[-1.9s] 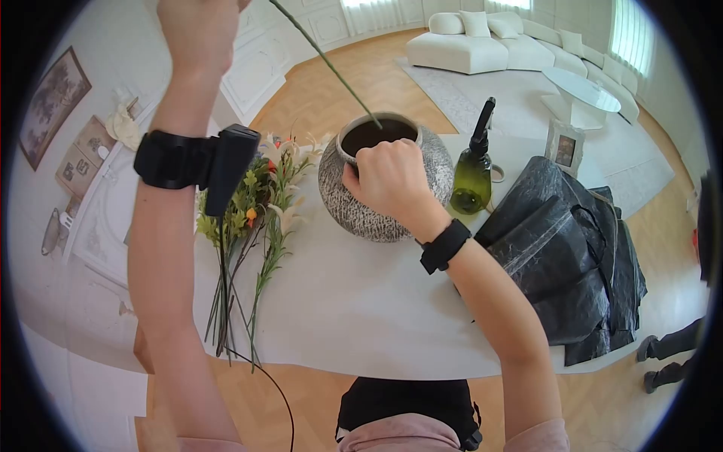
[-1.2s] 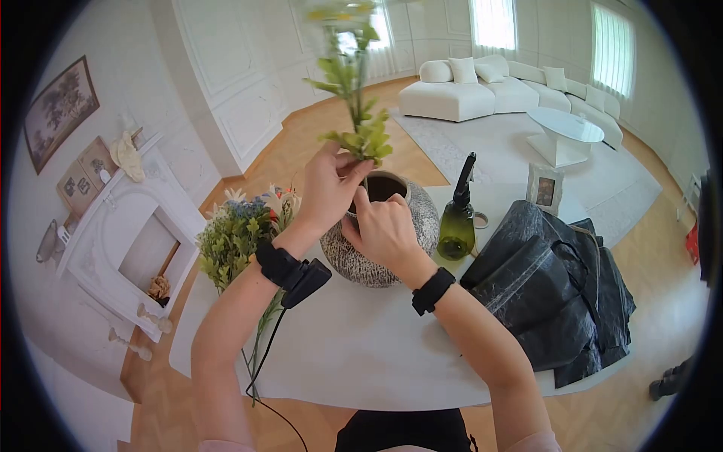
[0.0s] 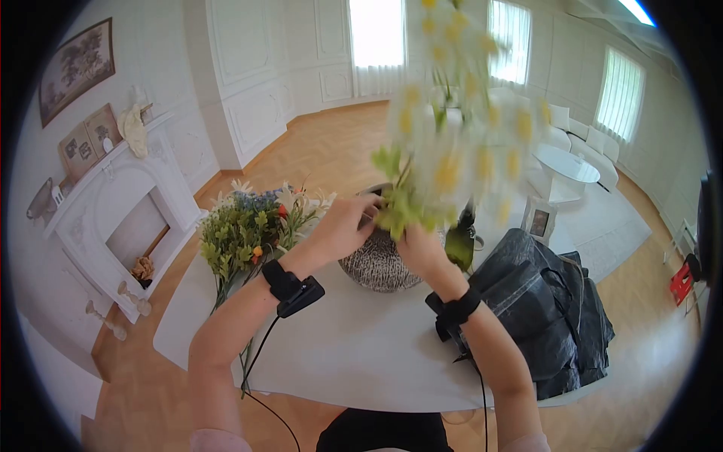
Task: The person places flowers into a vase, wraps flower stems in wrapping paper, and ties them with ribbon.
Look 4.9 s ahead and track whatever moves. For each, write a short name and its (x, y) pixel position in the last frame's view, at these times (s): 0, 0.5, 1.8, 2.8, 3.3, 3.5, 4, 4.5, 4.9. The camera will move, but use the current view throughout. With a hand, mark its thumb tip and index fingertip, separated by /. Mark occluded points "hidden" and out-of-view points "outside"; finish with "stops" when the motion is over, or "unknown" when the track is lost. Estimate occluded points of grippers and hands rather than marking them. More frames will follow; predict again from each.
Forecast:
white daisy stem: (452, 141) (464, 161) (481, 156) (394, 153) (433, 184) (434, 187) (419, 176) (411, 146) (445, 142)
white daisy stem: hidden hidden (214, 203) (140, 187) (129, 218) (130, 227) (108, 220) (253, 50) (311, 138)
left hand: (369, 222)/(380, 207) (219, 268)/(214, 266) (215, 248)/(217, 247) (166, 228)/(167, 228) (168, 253)/(166, 250) (172, 244)/(167, 239) (161, 214)/(164, 219) (325, 133)/(313, 132) (383, 208)/(385, 194)
right hand: (394, 227)/(394, 210) (411, 239)/(402, 227) (404, 221)/(405, 215) (405, 221)/(406, 216) (407, 222)/(408, 221) (407, 221)/(408, 220) (407, 220)/(408, 220) (406, 222)/(407, 221) (412, 230)/(409, 219)

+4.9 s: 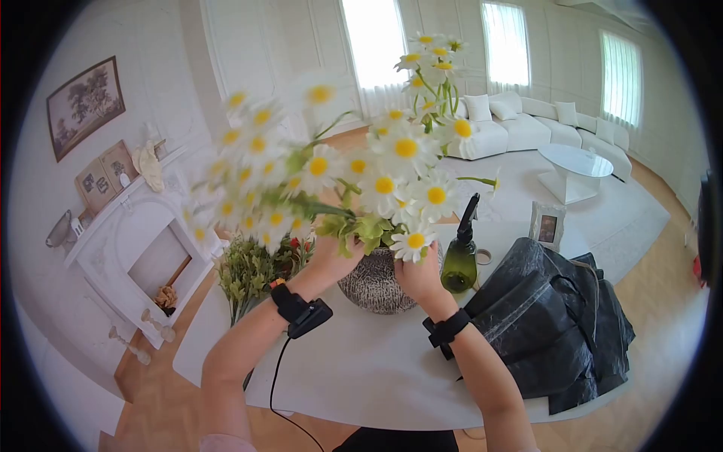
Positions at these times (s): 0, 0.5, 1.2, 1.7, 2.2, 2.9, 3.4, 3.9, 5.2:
white daisy stem: (412, 164) (376, 134) (427, 197) (382, 215) stops
white daisy stem: (277, 181) (312, 144) (433, 185) (459, 188) stops
blue daisy stem: hidden hidden hidden hidden (234, 271) (185, 186) (141, 147) (278, 137) (291, 161)
left hand: (370, 233)/(371, 220) (376, 234)/(374, 226) (372, 264)/(376, 247) (240, 293)/(235, 289) (239, 299)/(236, 296) (200, 246)/(197, 245) (239, 150)/(247, 145) (353, 254)/(359, 245) (287, 270)/(283, 255)
right hand: (401, 253)/(396, 242) (392, 238)/(396, 230) (396, 268)/(396, 254) (393, 312)/(405, 302) (378, 346)/(388, 333) (389, 349)/(400, 338) (367, 368)/(377, 359) (399, 283)/(414, 259) (406, 287)/(408, 273)

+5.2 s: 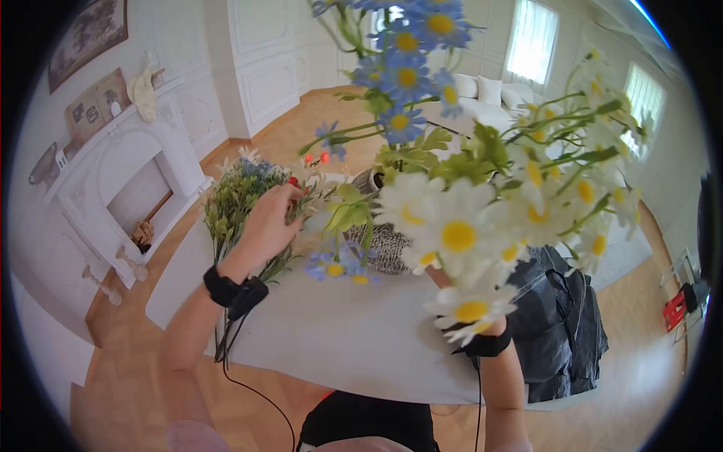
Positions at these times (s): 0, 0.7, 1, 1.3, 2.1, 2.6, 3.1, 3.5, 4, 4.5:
blue daisy stem: hidden hidden hidden (229, 217) (191, 39) outside (512, 4) (507, 5) (642, 251) (617, 84)
left hand: (297, 211)/(296, 193) (233, 240)/(227, 238) (231, 240)/(223, 239) (236, 252)/(230, 251) (205, 142)/(205, 144) (376, 31)/(377, 15) (494, 41)/(491, 43) (502, 46)/(500, 43) (430, 130)/(434, 124) (439, 189)/(444, 172)
right hand: (433, 249)/(438, 234) (415, 297)/(426, 290) (408, 296)/(417, 289) (400, 297)/(410, 288) (439, 240)/(437, 233) (435, 232)/(434, 223) (447, 219)/(445, 209) (448, 206)/(447, 197) (431, 222)/(431, 212) (418, 217)/(420, 206)

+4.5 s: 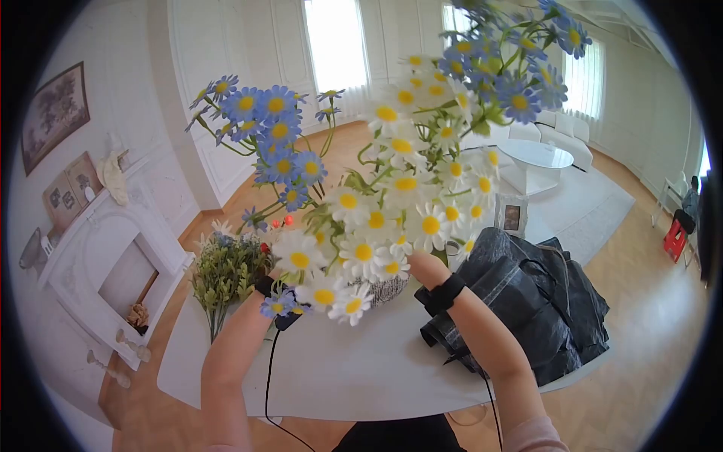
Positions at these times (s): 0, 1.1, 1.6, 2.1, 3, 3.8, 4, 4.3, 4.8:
blue daisy stem: (508, 73) (495, 336) (510, 93) (551, 193) (495, 206) (535, 276) stops
white daisy stem: hidden hidden hidden hidden hidden hidden (212, 293) (212, 293) (199, 243)
left hand: (374, 226)/(377, 211) (370, 247)/(365, 223) (362, 245)/(360, 225) (365, 245)/(358, 228) (320, 278)/(323, 264) (206, 318)/(205, 313) (206, 337)/(202, 335) (218, 338)/(212, 336) (199, 309)/(202, 308)
right hand: (369, 253)/(369, 243) (425, 320)/(421, 305) (374, 246)/(369, 229) (410, 229)/(405, 216) (386, 260)/(382, 244) (384, 337)/(391, 324) (378, 380)/(378, 365) (366, 384)/(366, 371) (369, 377)/(368, 365)

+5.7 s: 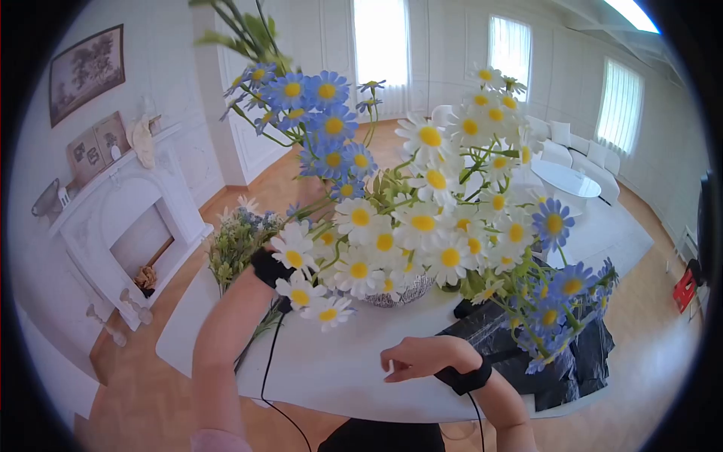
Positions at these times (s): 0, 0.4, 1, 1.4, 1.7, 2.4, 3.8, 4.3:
white daisy stem: (254, 51) (376, 68) (479, 106) (437, 124) (503, 159) hidden hidden hidden
blue daisy stem: hidden hidden hidden hidden hidden hidden (226, 258) (229, 222)
left hand: (318, 200)/(316, 188) (348, 248)/(340, 239) (357, 243)/(356, 233) (368, 256)/(369, 243) (340, 259)/(342, 245) (230, 299)/(219, 296) (226, 290)/(224, 286) (223, 262)/(227, 266)
right hand: (392, 377)/(393, 365) (454, 296)/(457, 282) (429, 243)/(426, 227) (419, 249)/(416, 236) (429, 280)/(430, 259) (436, 287)/(438, 271) (415, 307)/(407, 295) (419, 314)/(412, 299)

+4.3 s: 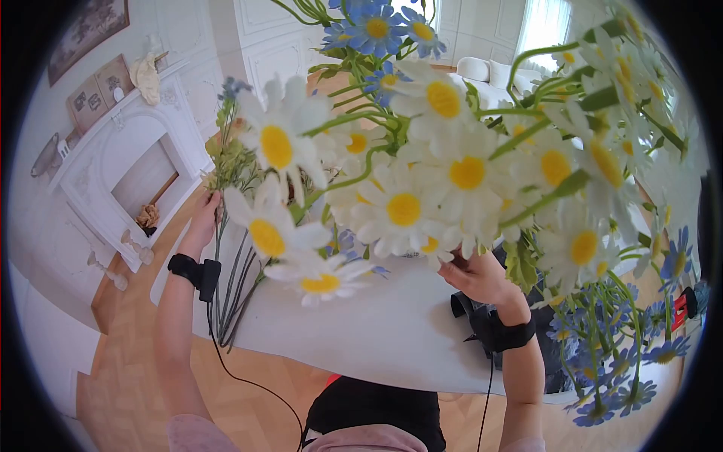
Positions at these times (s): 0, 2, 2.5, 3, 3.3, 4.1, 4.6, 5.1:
blue daisy stem: (227, 147) (483, 26) (417, 40) (401, 31) hidden hidden hidden hidden
white daisy stem: hidden hidden hidden hidden (250, 183) (246, 97) (251, 2) (405, 27)
left hand: (218, 192)/(222, 196) (374, 159)/(373, 152) (404, 185)/(406, 171) (382, 192)/(390, 170) (250, 210)/(248, 198) (220, 176)/(226, 196) (342, 68)/(344, 76) (409, 183)/(416, 169)
right hand: (439, 266)/(433, 247) (492, 322)/(497, 310) (462, 178)/(456, 159) unknown

